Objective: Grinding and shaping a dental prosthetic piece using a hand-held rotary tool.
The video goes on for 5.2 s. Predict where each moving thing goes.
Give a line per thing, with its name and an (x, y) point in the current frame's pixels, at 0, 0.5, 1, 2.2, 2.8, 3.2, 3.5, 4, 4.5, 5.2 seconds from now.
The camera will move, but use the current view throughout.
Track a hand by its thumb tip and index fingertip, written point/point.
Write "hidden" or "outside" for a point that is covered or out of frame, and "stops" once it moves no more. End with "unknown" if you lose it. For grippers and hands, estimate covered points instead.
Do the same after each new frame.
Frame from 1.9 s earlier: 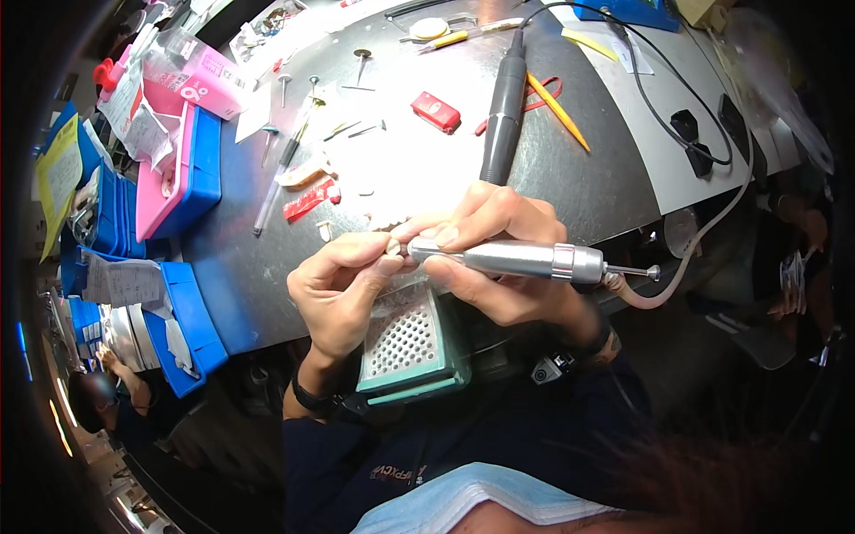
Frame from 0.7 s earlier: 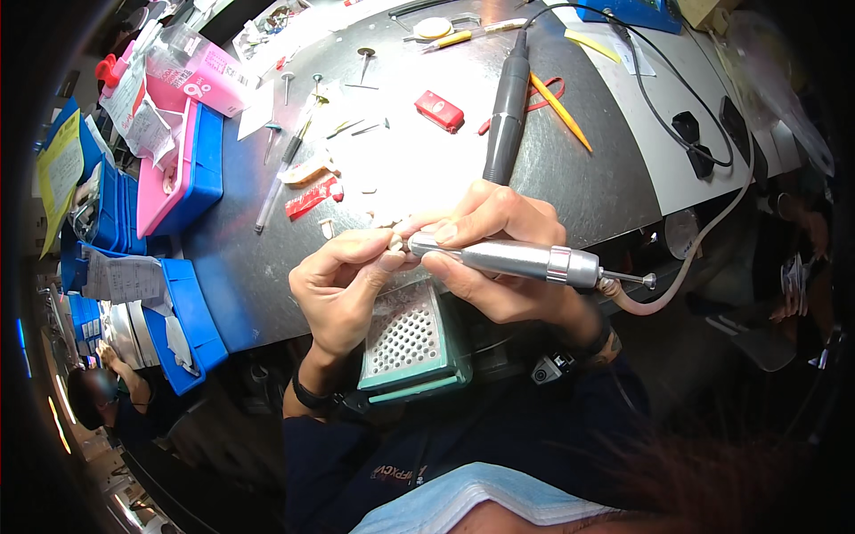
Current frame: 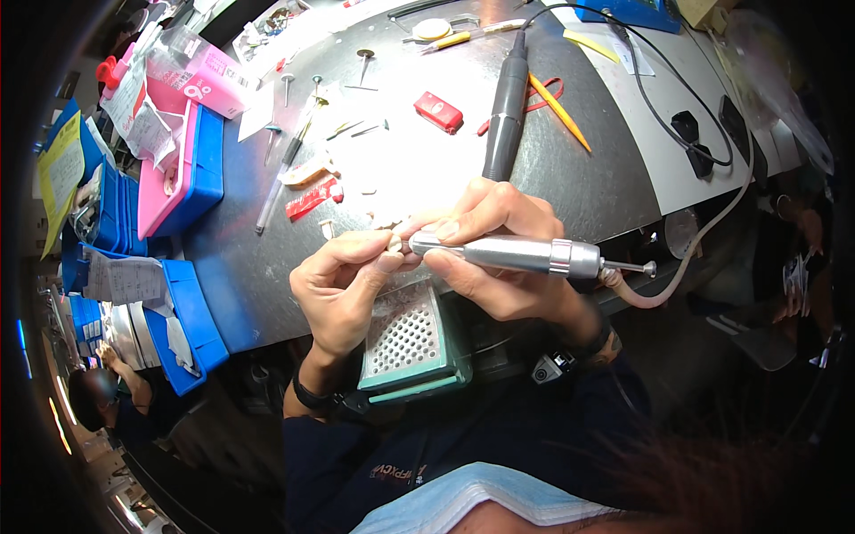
silver rotary handpiece with hose: (513, 254) (514, 265) (504, 269) (539, 239) (732, 261) (756, 347) (756, 352) (758, 362) (740, 333) (579, 181)
small white dental crown: (395, 244) (390, 246) (394, 250) (383, 239) (354, 218) hidden hidden hidden hidden (394, 240)
left hand: (389, 259)/(386, 240) (389, 261)/(376, 237) (397, 265)/(381, 243) (383, 254)/(371, 232) (344, 225)/(342, 206) (385, 260)/(375, 212) (383, 266)/(370, 213) (353, 225)/(344, 179) (349, 223)/(351, 201) (388, 255)/(385, 230)
right hand: (434, 258)/(451, 233) (427, 272)/(448, 243) (421, 270)/(443, 244) (457, 244)/(480, 217) (755, 239)/(729, 248) (778, 395)/(761, 370) (777, 401)/(760, 377) (786, 389)/(759, 377) (781, 373)/(753, 363) (663, 129)/(619, 156)

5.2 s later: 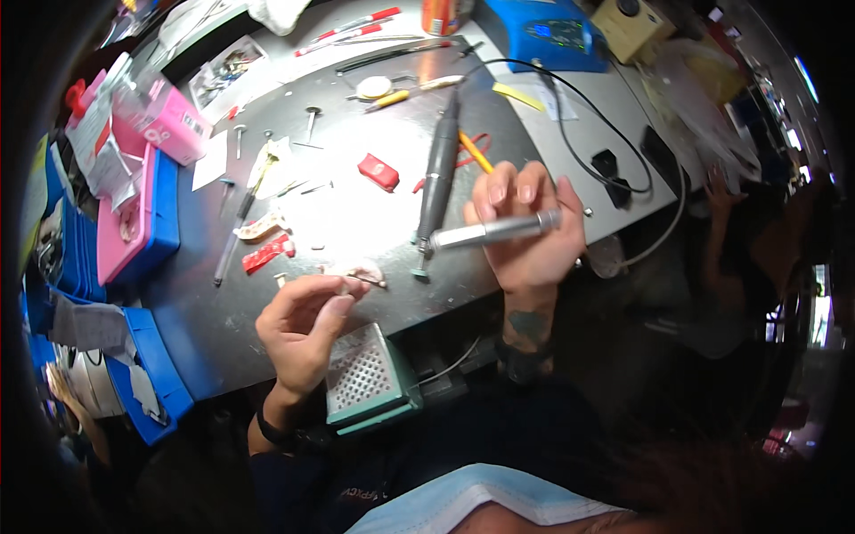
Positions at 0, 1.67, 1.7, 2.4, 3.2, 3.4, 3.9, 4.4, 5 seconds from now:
silver rotary handpiece with hose: (504, 230) (740, 405) (754, 415) (685, 315) (475, 296) (449, 299) (444, 306) (445, 299) (561, 310)
small white dental crown: (346, 290) (335, 287) (337, 285) (315, 285) (336, 291) (341, 293) (346, 297) (335, 299) hidden
left hand: (341, 303)/(337, 281) (335, 296)/(329, 275) (335, 296)/(329, 274) (313, 292)/(307, 271) (338, 302)/(328, 281) (345, 306)/(331, 284) (351, 312)/(340, 297) (333, 307)/(322, 294) (318, 256)/(311, 243)
right hand: (580, 176)/(538, 206) (642, 382)/(681, 354) (689, 406)/(722, 379) (702, 348)/(705, 326) (417, 321)/(440, 278) (390, 322)/(410, 285) (379, 321)/(398, 292) (380, 319)/(394, 285) (529, 323)/(539, 303)

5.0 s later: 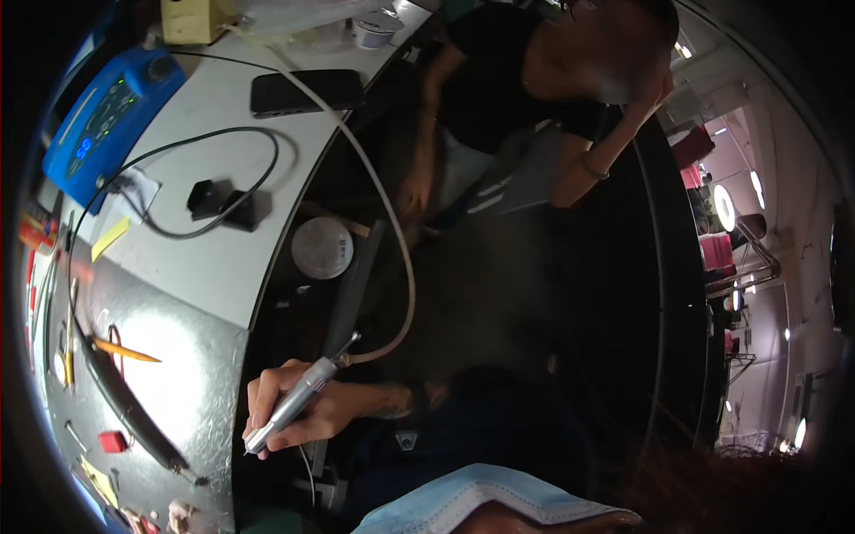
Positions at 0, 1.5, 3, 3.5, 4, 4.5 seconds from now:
silver rotary handpiece with hose: (294, 403) (285, 394) (193, 514) (205, 520) (210, 525) (212, 526)
left hand: (170, 495)/(159, 491) (177, 517)/(166, 515) (185, 532)/(175, 525) (204, 533)/(186, 531) (208, 533)/outside outside
right hand: (276, 452)/(263, 430) (277, 431)/(263, 418) outside outside/(192, 531) stops

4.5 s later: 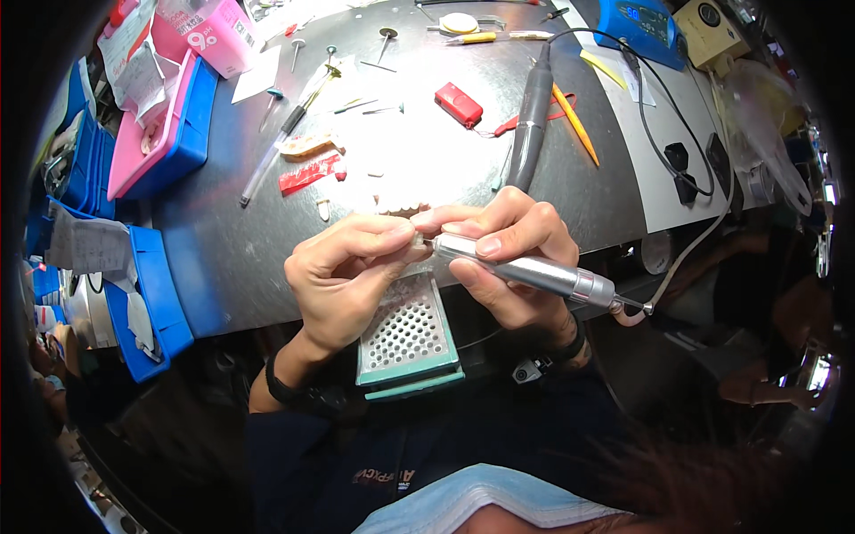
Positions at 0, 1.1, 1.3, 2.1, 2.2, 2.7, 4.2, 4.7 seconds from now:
left hand: (413, 258)/(409, 237) (408, 258)/(407, 238) (407, 257)/(405, 239) (404, 258)/(402, 239) (404, 257)/(401, 239) (398, 249)/(398, 229) unknown

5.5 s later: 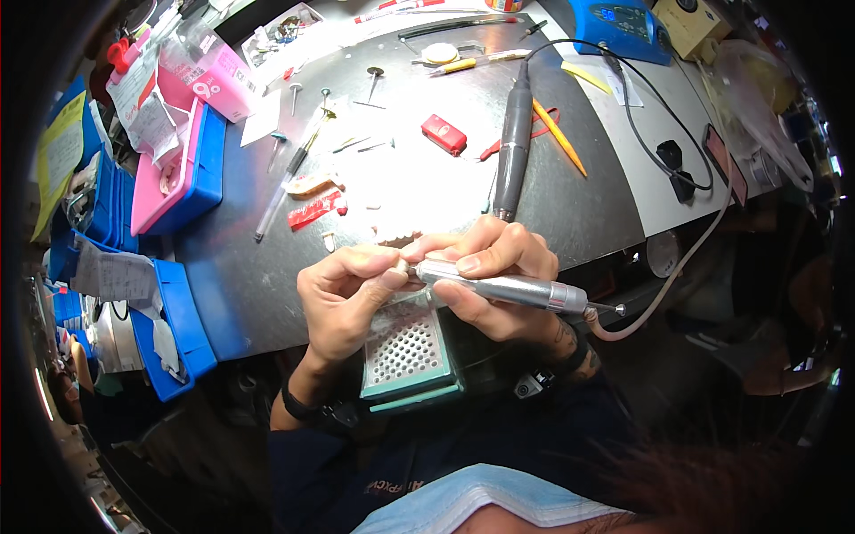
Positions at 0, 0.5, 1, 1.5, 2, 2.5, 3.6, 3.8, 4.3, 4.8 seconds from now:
silver rotary handpiece with hose: (505, 287) (521, 272) (486, 256) (476, 237) (472, 238) (467, 241) (520, 241) (522, 253) (515, 269) (517, 276)
small white dental crown: (401, 266) (404, 260) hidden hidden hidden hidden (378, 256) (403, 260) stops
left hand: (393, 276)/(391, 263) (394, 269)/(396, 250) (358, 250)/(357, 221) (342, 237)/(339, 211) (365, 260)/(355, 230) (345, 248)/(333, 228) (356, 266)/(345, 250) (402, 278)/(391, 257) (408, 283)/(402, 268) (407, 280)/(400, 263)
right hand: (438, 290)/(464, 269) (450, 277)/(480, 254) (422, 289)/(435, 254) (421, 283)/(431, 237) (418, 285)/(424, 240) (417, 290)/(427, 244) (449, 265)/(459, 239) (452, 275)/(466, 250) (438, 286)/(461, 259) (440, 282)/(466, 256)

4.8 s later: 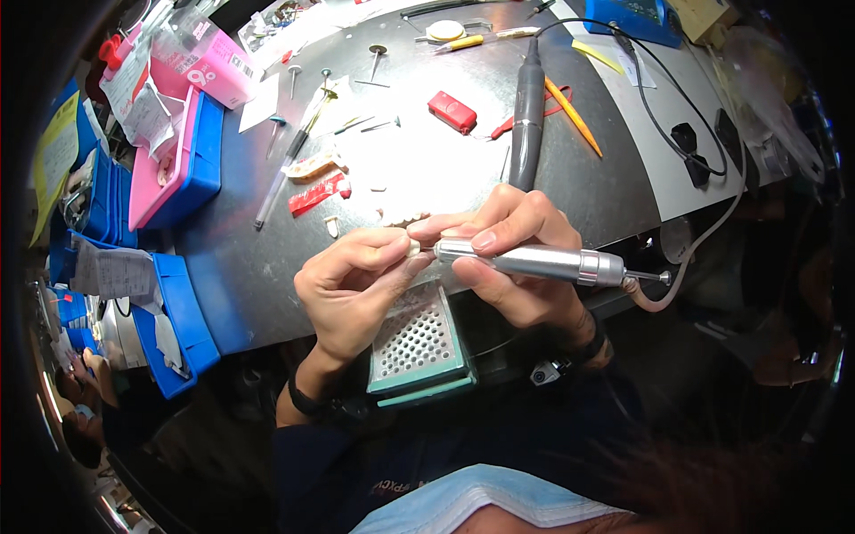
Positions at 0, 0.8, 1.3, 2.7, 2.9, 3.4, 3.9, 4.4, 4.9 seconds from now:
left hand: (415, 266)/(408, 248) (403, 268)/(401, 249) (403, 267)/(400, 249) (399, 266)/(397, 248) (400, 264)/(399, 246) (399, 262)/(398, 244) (395, 259)/(391, 243) stops

